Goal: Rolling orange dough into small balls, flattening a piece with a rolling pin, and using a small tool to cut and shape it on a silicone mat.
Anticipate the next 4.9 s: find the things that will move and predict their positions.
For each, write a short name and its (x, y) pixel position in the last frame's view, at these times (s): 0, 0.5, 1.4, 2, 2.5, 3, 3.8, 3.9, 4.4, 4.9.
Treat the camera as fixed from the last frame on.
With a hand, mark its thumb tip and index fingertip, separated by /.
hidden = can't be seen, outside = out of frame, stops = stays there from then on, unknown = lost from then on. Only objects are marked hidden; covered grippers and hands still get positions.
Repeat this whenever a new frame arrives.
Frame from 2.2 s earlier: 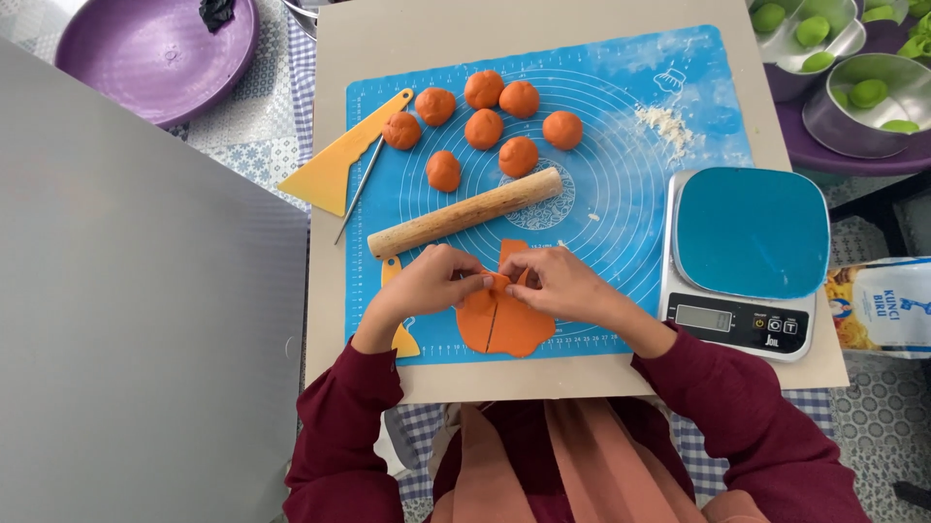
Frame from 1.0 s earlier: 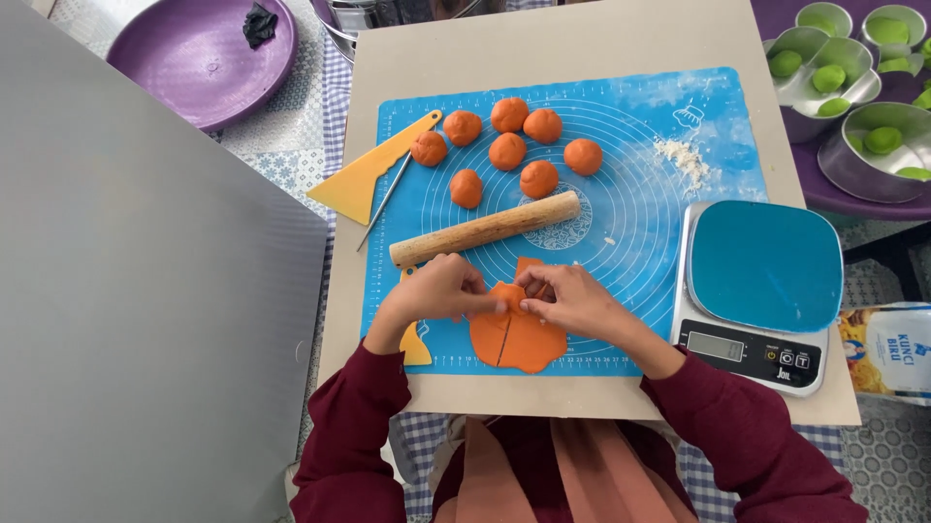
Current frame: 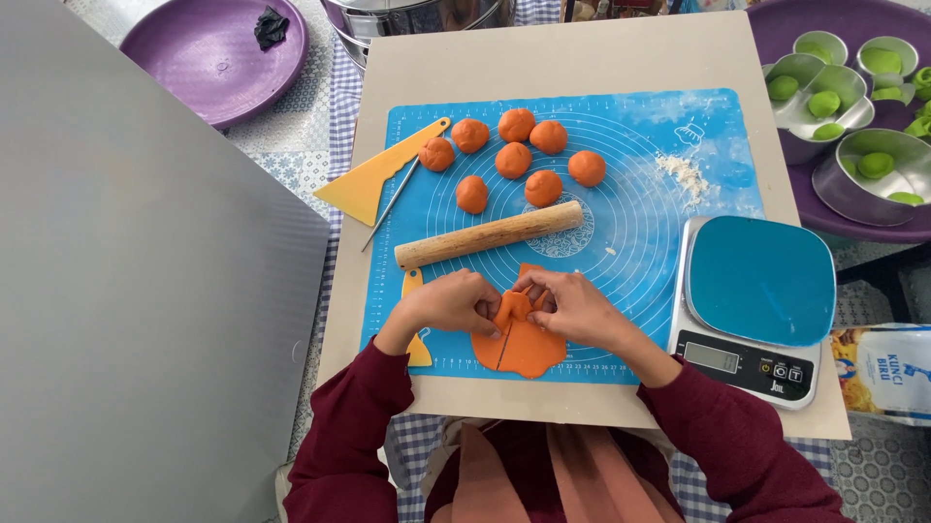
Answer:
left hand: (495, 334)/(491, 326) (501, 330)/(492, 324) (497, 328)/(487, 315) (505, 307)/(505, 306) (501, 305)/(504, 301) (503, 304)/(508, 290) (507, 310)/(507, 298) (502, 310)/(502, 300) (503, 315)/(499, 303) (495, 316)/(492, 310)

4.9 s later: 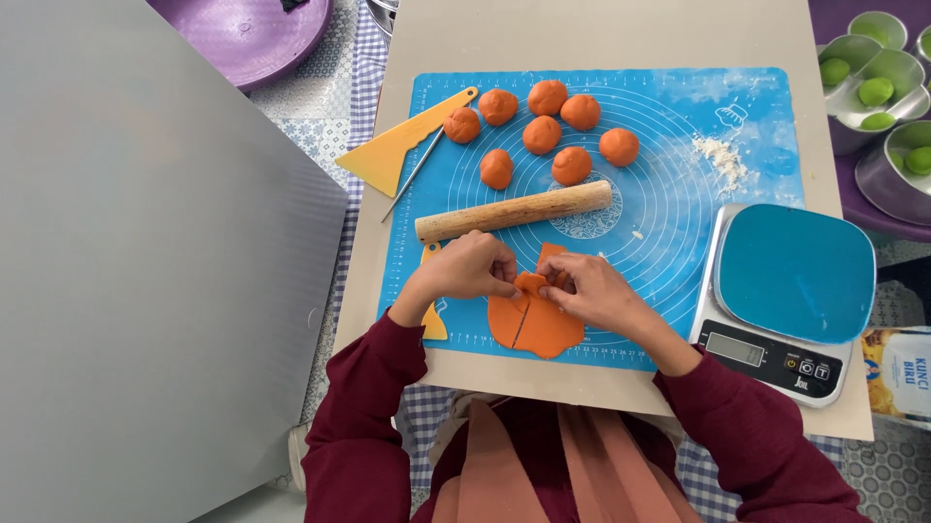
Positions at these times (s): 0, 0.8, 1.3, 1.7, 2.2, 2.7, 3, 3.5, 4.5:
left hand: (516, 293)/(512, 287) (525, 290)/(529, 279) (529, 282)/(532, 278) (528, 269)/(529, 280) (525, 267)/(524, 281) stops
right hand: (543, 293)/(540, 284) (541, 294)/(536, 283) (546, 291)/(541, 283) (548, 291)/(541, 288) (552, 295)/(546, 296) (551, 301)/(547, 296) (553, 301)/(549, 295) (548, 311)/(555, 284) (524, 313)/(537, 285)

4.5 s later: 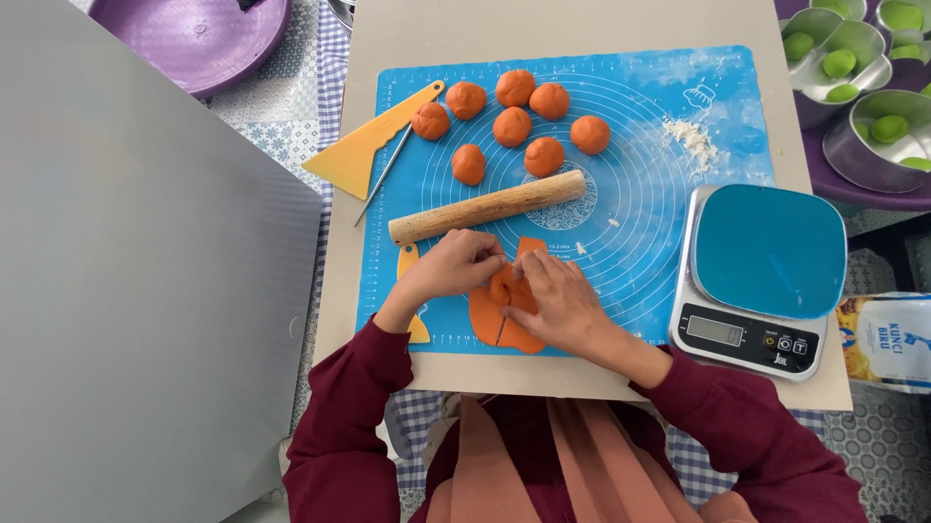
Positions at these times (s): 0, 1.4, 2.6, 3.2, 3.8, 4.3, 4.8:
left hand: (500, 261)/(502, 273) (499, 259)/(501, 271) (496, 256)/(500, 269) (496, 257)/(498, 270) (500, 258)/(499, 260) (511, 278)/(508, 265) (498, 279)/(503, 274)
right hand: (506, 310)/(516, 282) (518, 300)/(515, 279) (509, 304)/(518, 298) (522, 300)/(524, 307) (539, 278)/(541, 283) (522, 286)/(517, 272) (518, 283)/(520, 280)

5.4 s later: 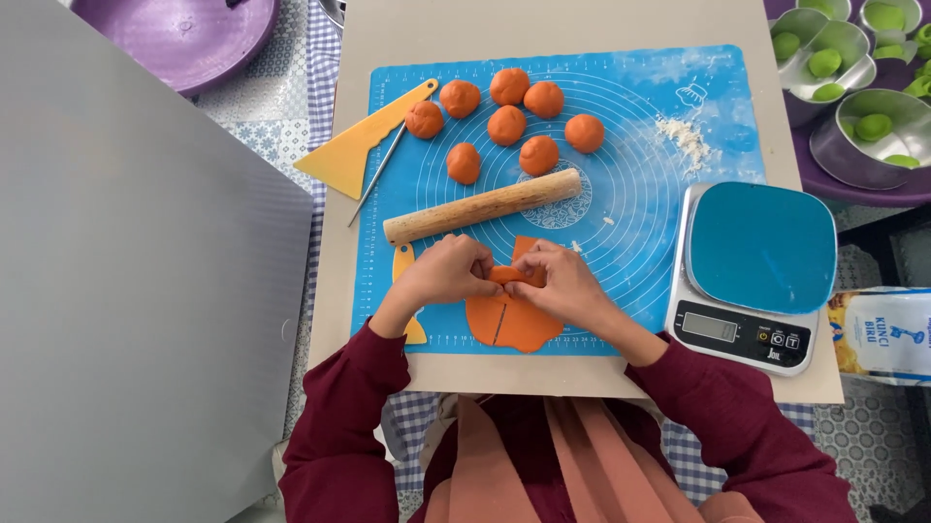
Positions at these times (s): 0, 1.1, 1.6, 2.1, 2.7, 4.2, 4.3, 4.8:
left hand: (500, 292)/(489, 283) (512, 270)/(500, 274) (500, 256)/(499, 272) (517, 274)/(507, 273) (520, 259)/(508, 252) (508, 264)/(505, 268) (508, 265)/(505, 270) (501, 246)/(492, 278)

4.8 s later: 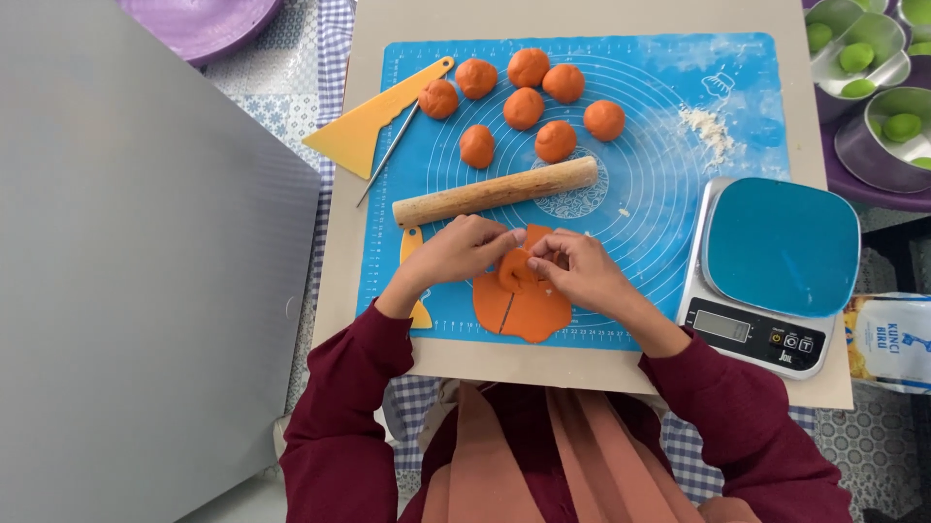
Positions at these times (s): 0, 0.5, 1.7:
left hand: (514, 233)/(503, 266) (516, 222)/(515, 221) (524, 225)/(528, 222)
right hand: (530, 262)/(529, 263) (545, 249)/(528, 255) (539, 236)/(547, 234)

